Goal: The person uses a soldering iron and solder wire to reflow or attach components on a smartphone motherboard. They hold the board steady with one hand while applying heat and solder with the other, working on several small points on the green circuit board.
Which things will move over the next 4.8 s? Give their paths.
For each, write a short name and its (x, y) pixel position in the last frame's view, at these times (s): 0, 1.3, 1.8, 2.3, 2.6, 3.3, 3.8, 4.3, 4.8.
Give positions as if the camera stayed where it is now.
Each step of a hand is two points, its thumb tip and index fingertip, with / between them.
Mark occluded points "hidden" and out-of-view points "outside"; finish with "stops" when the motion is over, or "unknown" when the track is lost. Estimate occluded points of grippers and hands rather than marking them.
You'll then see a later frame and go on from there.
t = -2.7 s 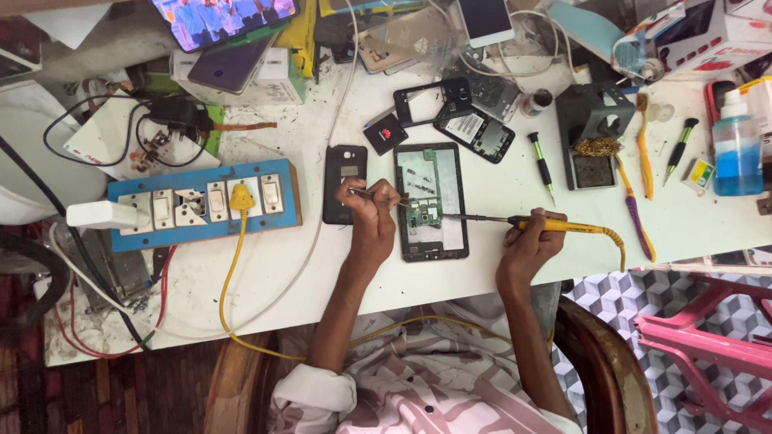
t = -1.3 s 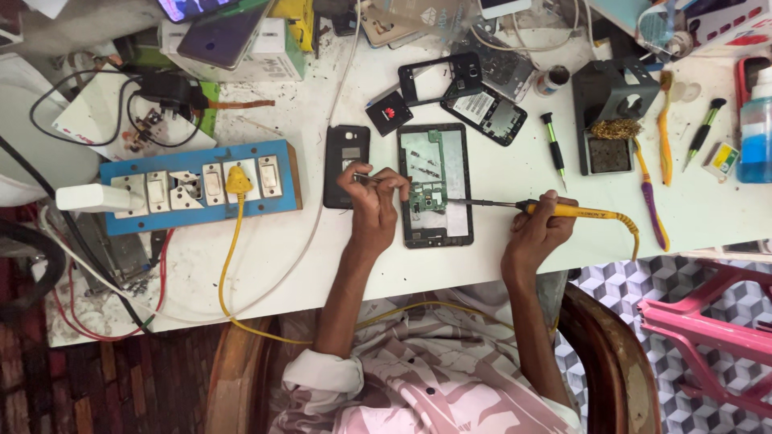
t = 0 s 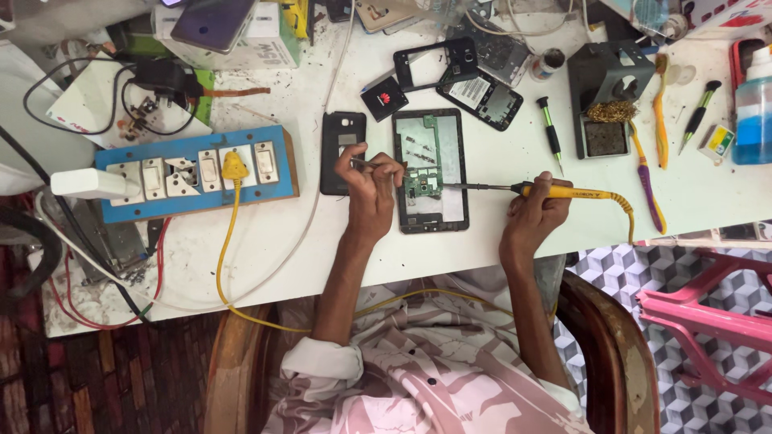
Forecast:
yellow soldering iron: (545, 190) (544, 195) (544, 198) (545, 197) (545, 199) (544, 197) (553, 200) (568, 195) (561, 191)
thin metal tweezers: (378, 169) (382, 172) (380, 174) (380, 176) (380, 176) (380, 172) (397, 168) (400, 164) (405, 172)
green circuit board: (423, 183) (423, 183) (423, 183) (423, 183) (423, 183) (423, 183) (436, 185) stops
left hand: (383, 164)/(370, 146) (385, 171)/(374, 155) (387, 171)/(373, 161) (388, 170)/(374, 164) (388, 168)/(373, 163) (391, 166)/(376, 160) (406, 162)/(393, 157) (407, 153)/(391, 147) (411, 164)/(400, 158)
right hand: (549, 174)/(537, 186) (547, 178)/(538, 191) (545, 180)/(537, 190) (548, 182)/(539, 195) (548, 183)/(540, 195) (544, 183)/(538, 191) (557, 185)/(550, 192) (574, 181)/(564, 186) (569, 175)/(560, 181)

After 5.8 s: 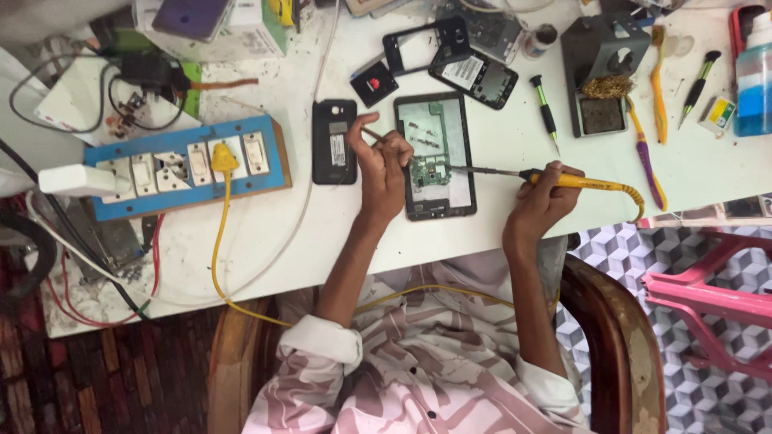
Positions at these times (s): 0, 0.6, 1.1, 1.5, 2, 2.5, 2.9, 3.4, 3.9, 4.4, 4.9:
thin metal tweezers: (387, 142) (388, 145) (401, 161) (395, 168) (391, 157) (393, 162) (385, 159) (373, 153) (399, 152) (394, 148) (384, 147)
left hand: (391, 138)/(381, 117) (395, 143)/(384, 124) (403, 160)/(393, 142) (382, 156)/(383, 152) (395, 147)/(399, 144) (387, 150)/(392, 147) (388, 153)/(395, 157) (372, 145)/(384, 150) (388, 136)/(403, 142) (383, 133)/(397, 136) (388, 139)/(395, 132)

